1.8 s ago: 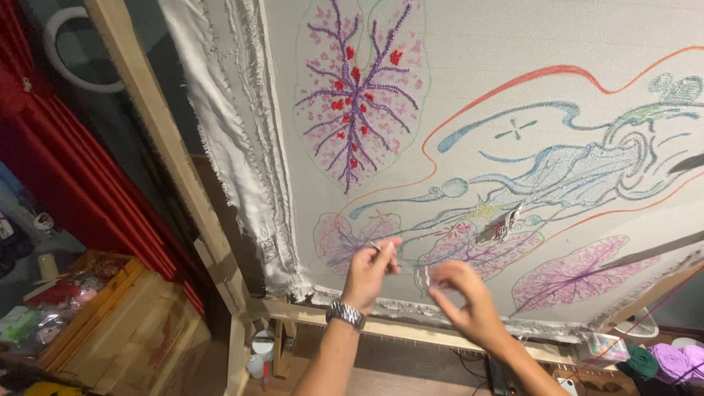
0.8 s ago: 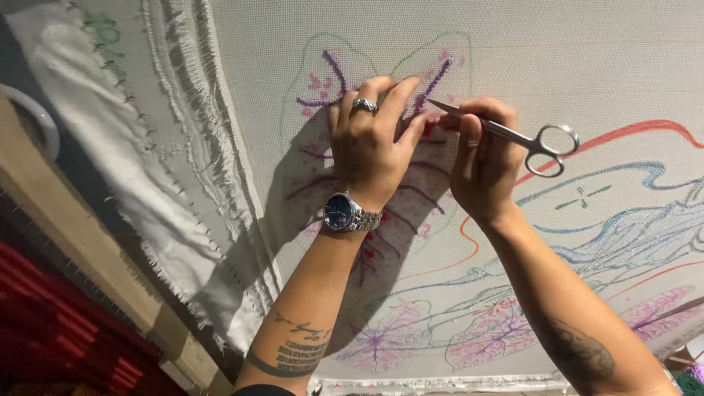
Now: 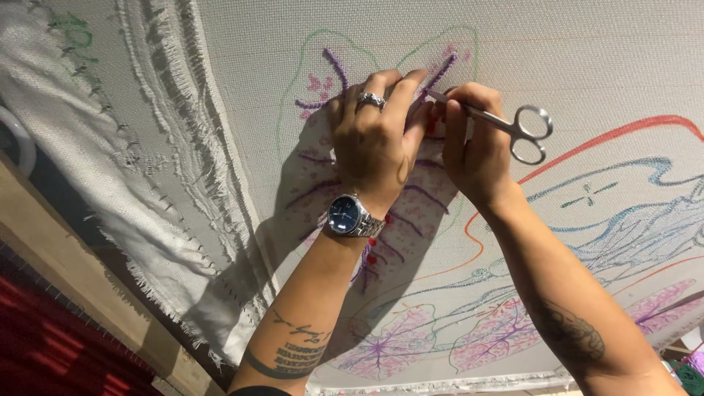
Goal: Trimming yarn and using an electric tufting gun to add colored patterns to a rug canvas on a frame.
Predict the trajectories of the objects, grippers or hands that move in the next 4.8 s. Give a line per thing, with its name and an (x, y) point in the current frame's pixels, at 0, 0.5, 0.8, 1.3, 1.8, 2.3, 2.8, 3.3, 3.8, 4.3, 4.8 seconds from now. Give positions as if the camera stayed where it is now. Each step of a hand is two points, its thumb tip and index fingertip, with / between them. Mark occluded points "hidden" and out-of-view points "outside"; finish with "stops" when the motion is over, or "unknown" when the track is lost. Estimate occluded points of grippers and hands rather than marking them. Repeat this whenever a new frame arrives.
small steel scissors: (491, 119) (483, 123) (499, 132) (500, 131) (505, 135) (480, 128) (484, 128) (495, 131) (498, 135) (488, 132) (500, 132)
right hand: (455, 105)/(454, 96) (447, 107)/(450, 98) (463, 114)/(464, 105) (463, 113)/(464, 105) (465, 116)/(466, 106) (446, 109)/(447, 101) (451, 108)/(450, 102) (461, 110)/(460, 104) (462, 115)/(462, 107) (451, 113)/(452, 104) (462, 111)/(462, 103)

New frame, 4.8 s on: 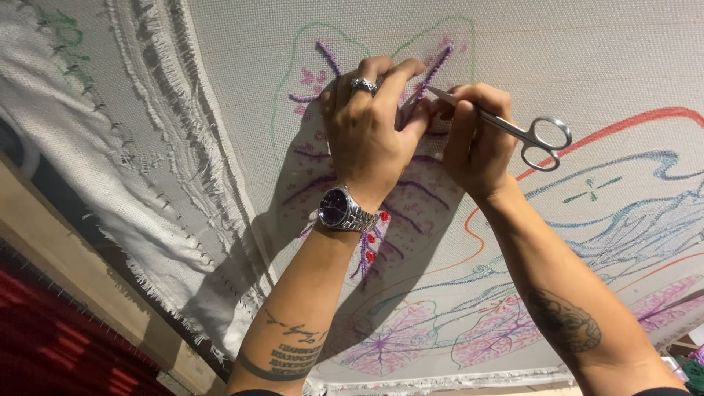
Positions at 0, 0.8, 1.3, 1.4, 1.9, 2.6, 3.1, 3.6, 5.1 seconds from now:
small steel scissors: (500, 123) outside (596, 274) (573, 277) (573, 372) outside outside outside hidden
left hand: (421, 102)/(418, 66) (414, 171)/(405, 133) (404, 237)/(364, 198) (403, 238)/(364, 197) (425, 272)/(393, 232) outside outside outside outside
right hand: (461, 102)/(461, 94) (544, 186)/(523, 205) (519, 245)/(505, 251) (510, 252)/(498, 256) (504, 311)/(495, 298) outside outside outside outside

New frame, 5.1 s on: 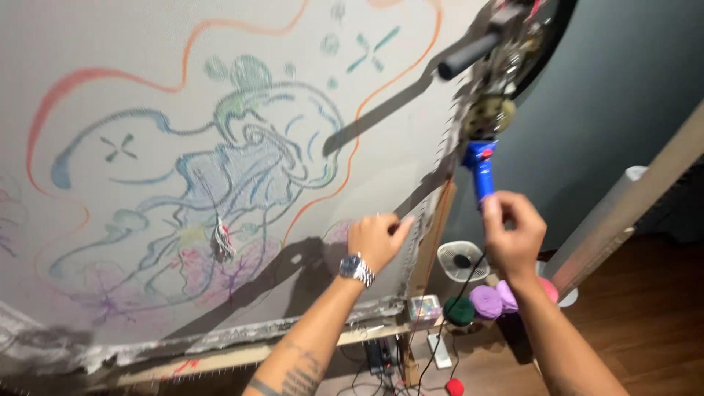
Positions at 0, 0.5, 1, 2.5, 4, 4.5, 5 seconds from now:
electric tufting gun with blue handle: (492, 105) (532, 118) (604, 94) (225, 357) (96, 258) (72, 261) (10, 293)
left hand: (410, 222)/(396, 232) (561, 46)/(543, 53) (595, 77)/(566, 60) (219, 381)/(216, 375) (74, 285)/(77, 279) (48, 269)/(64, 267) (13, 287)/(41, 284)
right hand: (480, 202)/(479, 205) (504, 175)/(495, 192) (564, 165)/(567, 180) outside/(256, 361) (98, 315)/(99, 300) (61, 330)/(76, 309) outside

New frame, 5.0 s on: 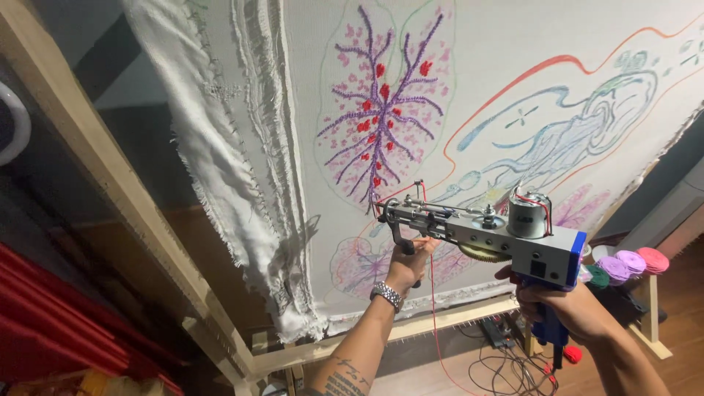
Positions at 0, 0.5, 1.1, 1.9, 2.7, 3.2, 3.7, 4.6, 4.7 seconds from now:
electric tufting gun with blue handle: (487, 235) (502, 243) (519, 229) (523, 206) (564, 149) (538, 139) (533, 135) (484, 136) (485, 135)
left hand: (434, 243)/(432, 245) (447, 251)/(444, 250) (464, 236)/(462, 242) (462, 209)/(455, 222) (482, 172)/(482, 170) (470, 153)/(461, 155) (469, 151)/(464, 153) (438, 141)/(433, 139) (437, 141)/(433, 137)
right hand: (524, 298)/(503, 277) (543, 312)/(522, 289) (560, 294)/(541, 268) (564, 276)/(547, 244) (602, 237)/(577, 195) unknown

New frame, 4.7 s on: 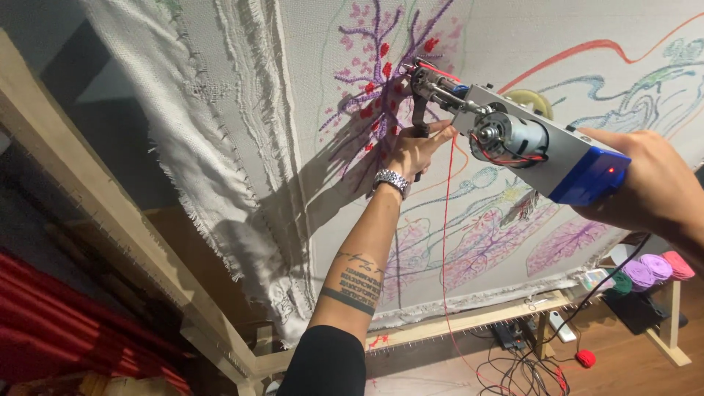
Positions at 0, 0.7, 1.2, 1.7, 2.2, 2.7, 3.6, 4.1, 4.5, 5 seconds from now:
electric tufting gun with blue handle: (509, 128) (499, 124) (512, 117) (510, 123) (540, 124) (599, 129) (633, 144) (611, 169) (602, 178) (606, 180)
left hand: (454, 132)/(450, 127) (448, 131)/(447, 123) (455, 128)/(453, 124) (454, 126)/(450, 126) (473, 137)/(474, 135) (499, 149)/(511, 147) (512, 176)/(515, 175) (502, 192)/(510, 188) (503, 207)/(503, 206) (505, 198)/(506, 194)
right hand: (583, 197)/(575, 160) (577, 181)/(556, 147) (563, 171)/(567, 162) (522, 206)/(509, 179) (564, 213)/(547, 172) (644, 232)/(604, 183) (668, 251)/(628, 206) (661, 261)/(611, 220) (653, 266)/(615, 234) (655, 269)/(610, 227)

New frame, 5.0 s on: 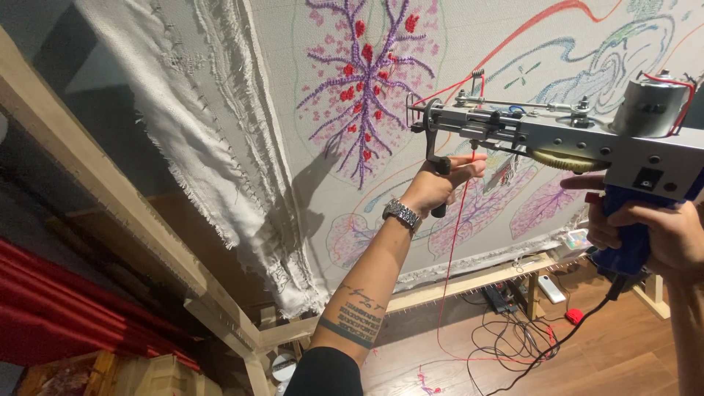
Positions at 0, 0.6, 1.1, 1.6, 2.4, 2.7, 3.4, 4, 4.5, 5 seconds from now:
electric tufting gun with blue handle: (570, 141) (577, 109) (555, 95) (522, 81) (486, 96) (490, 94) (490, 103) (536, 105) (570, 109) (600, 108)
left hand: (478, 165)/(481, 162) (479, 128)/(479, 128) (470, 117)/(467, 118) (453, 102)/(451, 109) (427, 104)/(428, 97) (429, 103)/(430, 102) (424, 108)/(422, 100) (456, 117)/(467, 105) (483, 120)/(491, 122) (446, 89)/(446, 88)
right hand: (614, 220)/(574, 185) (612, 203)/(584, 160) (594, 178)/(570, 139) (564, 157)/(564, 139) (551, 159)/(545, 131) (529, 162)/(532, 140) (488, 180)/(478, 158) (555, 198)/(532, 159) (597, 209)/(566, 162) (612, 214)/(582, 165)

